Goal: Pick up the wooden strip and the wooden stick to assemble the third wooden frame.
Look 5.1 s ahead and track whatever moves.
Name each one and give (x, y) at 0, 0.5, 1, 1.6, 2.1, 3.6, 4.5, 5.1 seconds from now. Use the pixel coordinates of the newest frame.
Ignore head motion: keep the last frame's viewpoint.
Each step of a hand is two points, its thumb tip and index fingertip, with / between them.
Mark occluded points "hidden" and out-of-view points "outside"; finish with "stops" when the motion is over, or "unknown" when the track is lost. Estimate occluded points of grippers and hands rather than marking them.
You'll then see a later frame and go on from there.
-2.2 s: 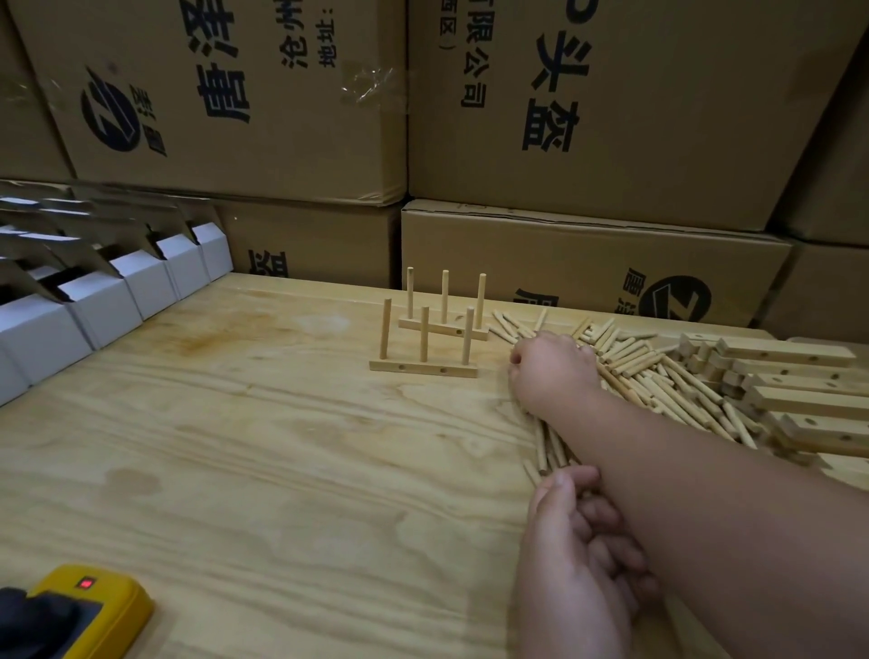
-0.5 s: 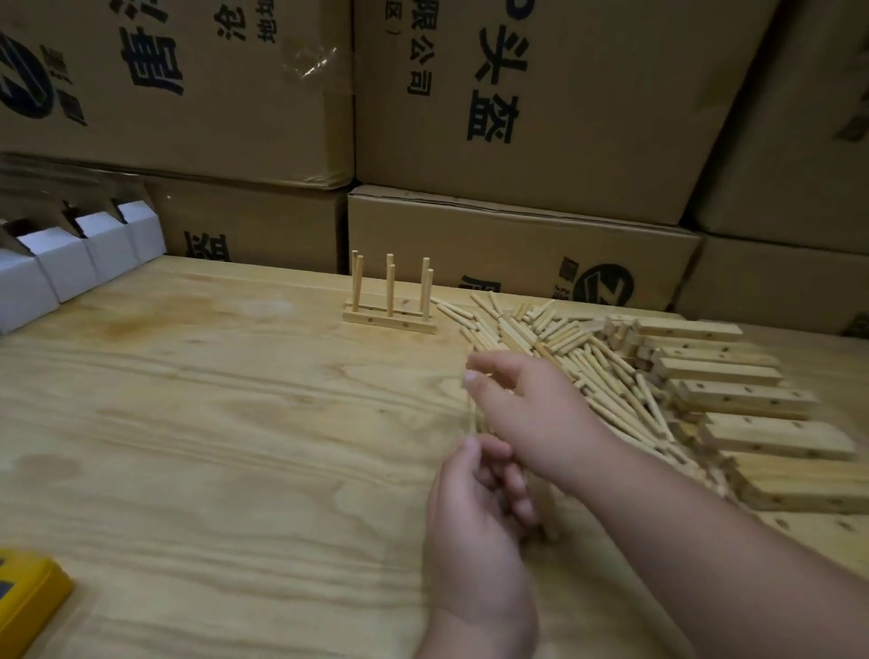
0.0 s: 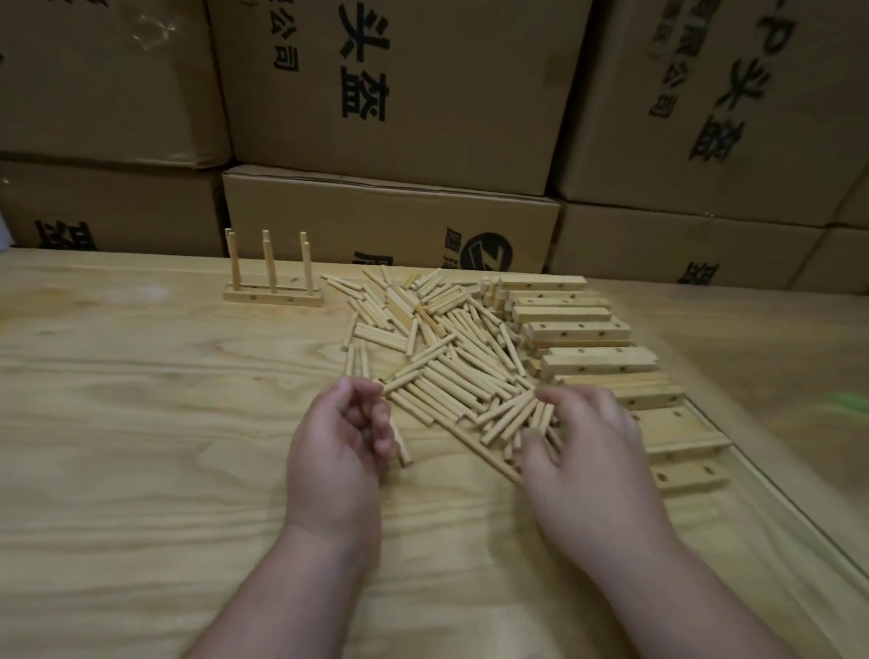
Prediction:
wooden strip with holes: (675, 444) (635, 442) (599, 380) (479, 407) (413, 399) (416, 490) (405, 434) (414, 429)
round wooden stick: (482, 452) (482, 452) (482, 452) (482, 452) (472, 442) (491, 408) (419, 328) (419, 322)
left hand: (343, 382)/(370, 392) (342, 384)/(365, 392) (426, 403)/(432, 392) (487, 431)/(476, 388) (418, 387)/(414, 378) (426, 396)/(441, 390) (382, 378)/(389, 354) (388, 376)/(397, 361)
right hand: (526, 427)/(532, 386) (607, 451)/(596, 440) (582, 384)/(575, 355) (520, 398)/(522, 376) (481, 448)/(498, 460) (525, 412)/(513, 402) (557, 446)/(507, 397) (500, 444)/(479, 437)

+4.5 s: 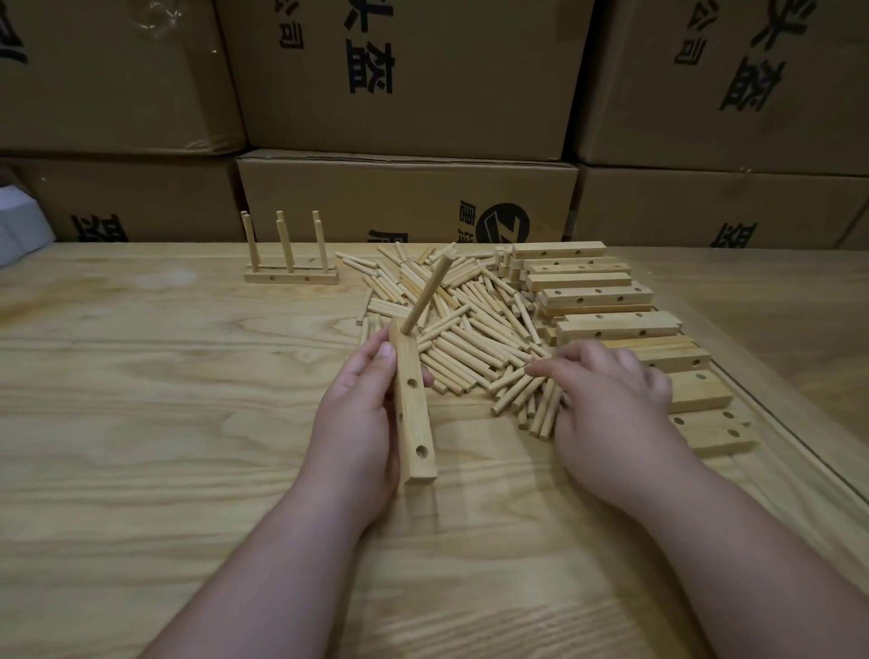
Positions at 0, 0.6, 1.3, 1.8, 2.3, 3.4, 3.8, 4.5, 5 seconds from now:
wooden strip with holes: (413, 397) (421, 391) (446, 399) (452, 397) (463, 400) (430, 402) (438, 410) stops
round wooden stick: (426, 295) (426, 289) (471, 306) (471, 304) (486, 316) (492, 323) (507, 341) (513, 349) (504, 346)
round wooden stick: hidden (514, 411) (510, 368) (514, 370) (523, 367) (496, 405) (510, 414) (513, 416) (504, 410)
round wooden stick: hidden hidden (508, 403) (514, 404) (520, 404) (542, 400) (550, 400) (558, 401) (561, 411)
left hand: (390, 345)/(398, 322) (396, 342)/(406, 328) (430, 352)/(450, 336) (431, 355)/(448, 335) (462, 379)/(460, 345) (419, 346)/(463, 342) (435, 351)/(476, 356) (441, 358)/(477, 375) (432, 356)/(466, 379)
right hand: (570, 410)/(519, 362) (512, 409)/(491, 403) (527, 371)/(516, 361) (529, 371)/(515, 363) (533, 367)/(524, 366) (484, 409)/(480, 393) (489, 422)/(494, 412) (491, 431)/(515, 418) (511, 416)/(502, 410)

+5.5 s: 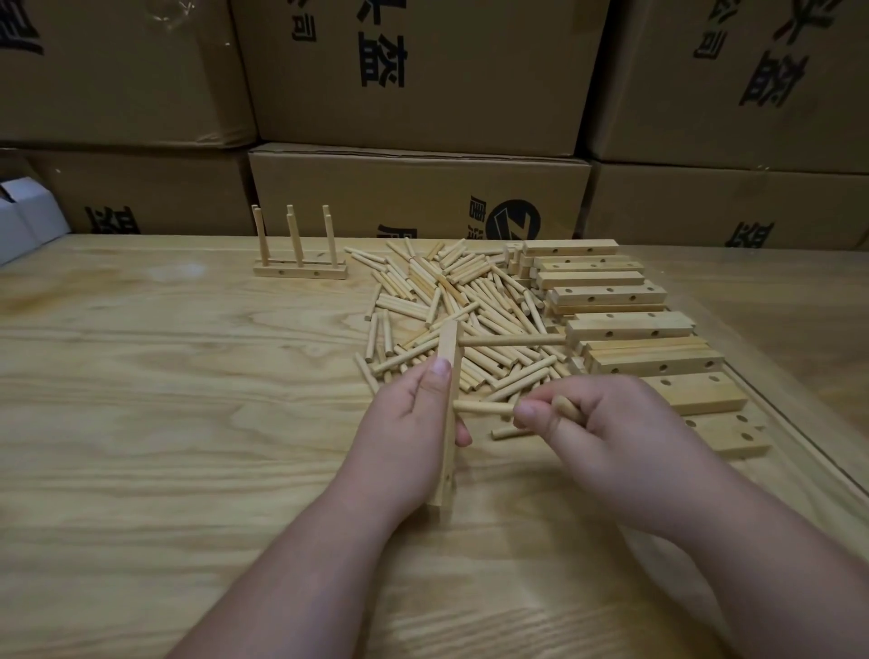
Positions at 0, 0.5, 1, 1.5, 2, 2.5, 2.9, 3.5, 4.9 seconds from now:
wooden strip with holes: (445, 410) (446, 412) (444, 413) (456, 369) (419, 357) (417, 353) (426, 356) (434, 361) (406, 356)
round wooden stick: (512, 340) (512, 346) (508, 342) (526, 307) (452, 266) (454, 267) (493, 281) (503, 296) (393, 259)
round wooden stick: (508, 409) (507, 410) (505, 407) (518, 373) (465, 329) (469, 329) (495, 356) (503, 362) (449, 304)
round wooden stick: (568, 409) (566, 407) (561, 404) (589, 389) (529, 390) (498, 419) (493, 433) (498, 435) (503, 354)
left hand: (443, 354)/(475, 380) (437, 355)/(473, 377) (432, 354)/(465, 386) (446, 351)/(491, 394) (396, 337)/(449, 399) (398, 337)/(448, 399) (420, 342)/(443, 404) (423, 346)/(443, 418) (411, 345)/(429, 344)
right hand: (517, 405)/(514, 433) (516, 403)/(511, 428) (510, 398)/(506, 420) (531, 371)/(528, 367) (526, 371)/(514, 393) (478, 424)/(474, 428) (463, 435)/(458, 405) (462, 434)/(468, 450) (463, 410)/(466, 398)

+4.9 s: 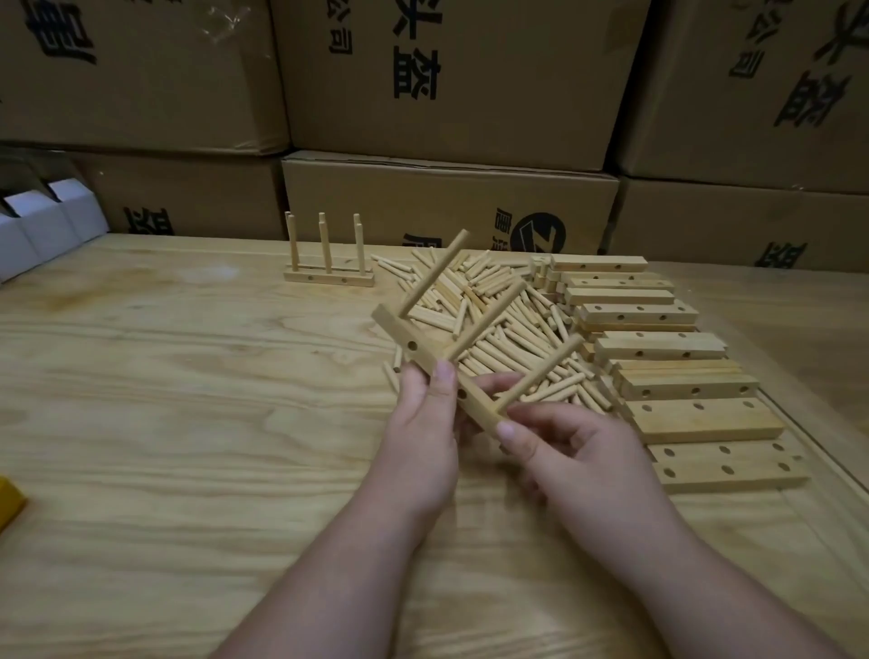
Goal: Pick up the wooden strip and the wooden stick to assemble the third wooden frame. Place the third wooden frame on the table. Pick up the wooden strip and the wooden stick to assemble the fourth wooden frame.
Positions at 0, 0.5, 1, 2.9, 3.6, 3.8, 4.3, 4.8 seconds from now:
wooden strip with holes: (441, 370) (384, 287) hidden (329, 284) stops
round wooden stick: (433, 274) (351, 230) hidden (292, 252) stops
round wooden stick: (486, 321) (397, 238) hidden (327, 251) stops
round wooden stick: (539, 372) (449, 252) hidden (363, 252) stops
wooden strip with holes: (730, 474) (730, 474) (730, 474) (730, 474) (730, 474) (730, 474) (730, 474) (607, 549)
left hand: (447, 359)/(462, 358) (422, 355)/(434, 336) unknown
right hand: (498, 427)/(501, 415) (431, 295)/(433, 291) unknown

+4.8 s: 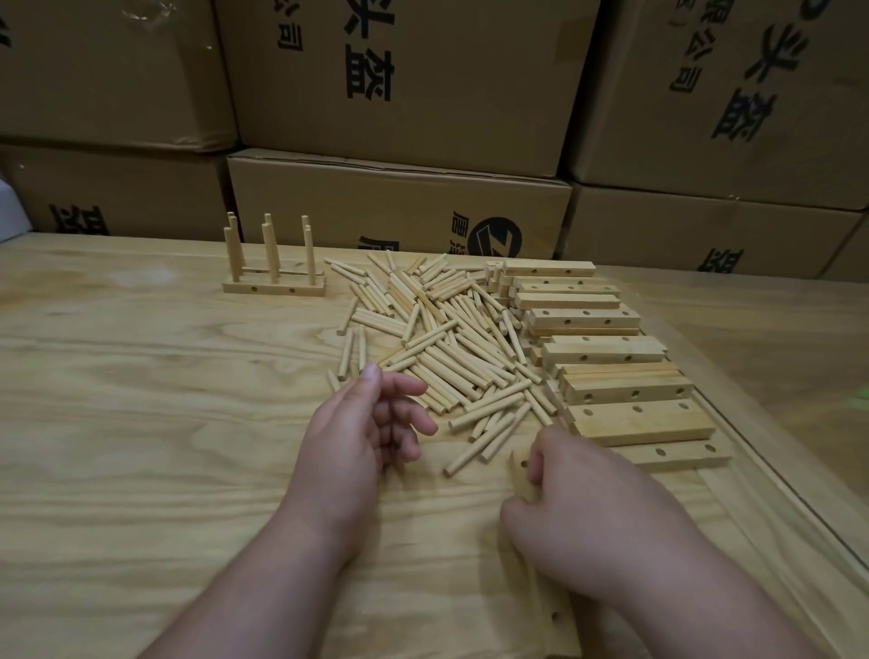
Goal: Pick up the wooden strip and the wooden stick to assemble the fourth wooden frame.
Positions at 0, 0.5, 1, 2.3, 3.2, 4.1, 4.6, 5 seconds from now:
wooden strip with holes: (543, 557) (512, 477) (456, 403) (402, 391) (402, 455) (405, 458) (409, 455) (387, 427)
round wooden stick: hidden hidden hidden (480, 385) (478, 409) (493, 411) (496, 409) (454, 339)
left hand: (369, 366)/(423, 389) (429, 391)/(443, 393) (454, 422)/(446, 378) (435, 399)/(345, 312) (420, 381)/(422, 357) (431, 396)/(440, 387) (433, 401)/(443, 380) (389, 372)/(408, 371)
right hand: (513, 496)/(532, 476) (488, 438)/(512, 439) (491, 406)/(478, 402) (481, 391)/(468, 366) (461, 417)/(465, 404) (469, 411)/(468, 398) (479, 402)/(472, 394) (521, 375)/(503, 371)

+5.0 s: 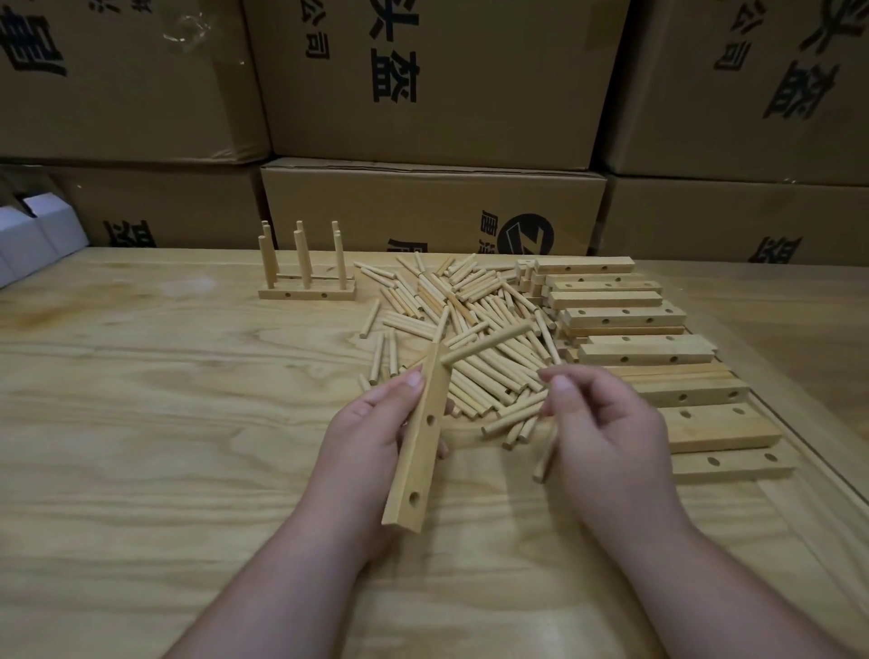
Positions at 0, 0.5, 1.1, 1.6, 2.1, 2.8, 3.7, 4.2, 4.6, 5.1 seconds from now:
wooden strip with holes: (420, 435) (415, 435) (414, 433) (413, 433) (409, 415) (408, 415) (408, 417) (414, 418) (421, 420) (430, 426)
round wooden stick: (486, 342) (483, 341) (481, 340) (480, 342) (466, 335) (473, 344) (471, 345) (478, 346) (488, 355) (501, 364)
round wooden stick: (513, 419) (512, 432) (510, 419) (531, 405) (502, 384) (475, 412) (470, 418) (479, 423) (485, 426) (493, 431)
left hand: (421, 378)/(440, 375) (415, 376)/(434, 370) (410, 374)/(432, 367) (412, 374)/(430, 365) (407, 382)/(412, 350) (406, 376)/(414, 348) (408, 375)/(413, 350) (423, 378)/(427, 353) (431, 384)/(434, 359) (440, 388)/(444, 362)
right hand: (558, 380)/(539, 376) (501, 444)/(484, 442) (503, 426)/(482, 420) (526, 406)/(525, 436) (512, 400)/(497, 390) (490, 417)/(479, 404) (497, 412)/(475, 410) (485, 429)/(467, 415) (481, 428)/(476, 439) (481, 426)/(473, 441)

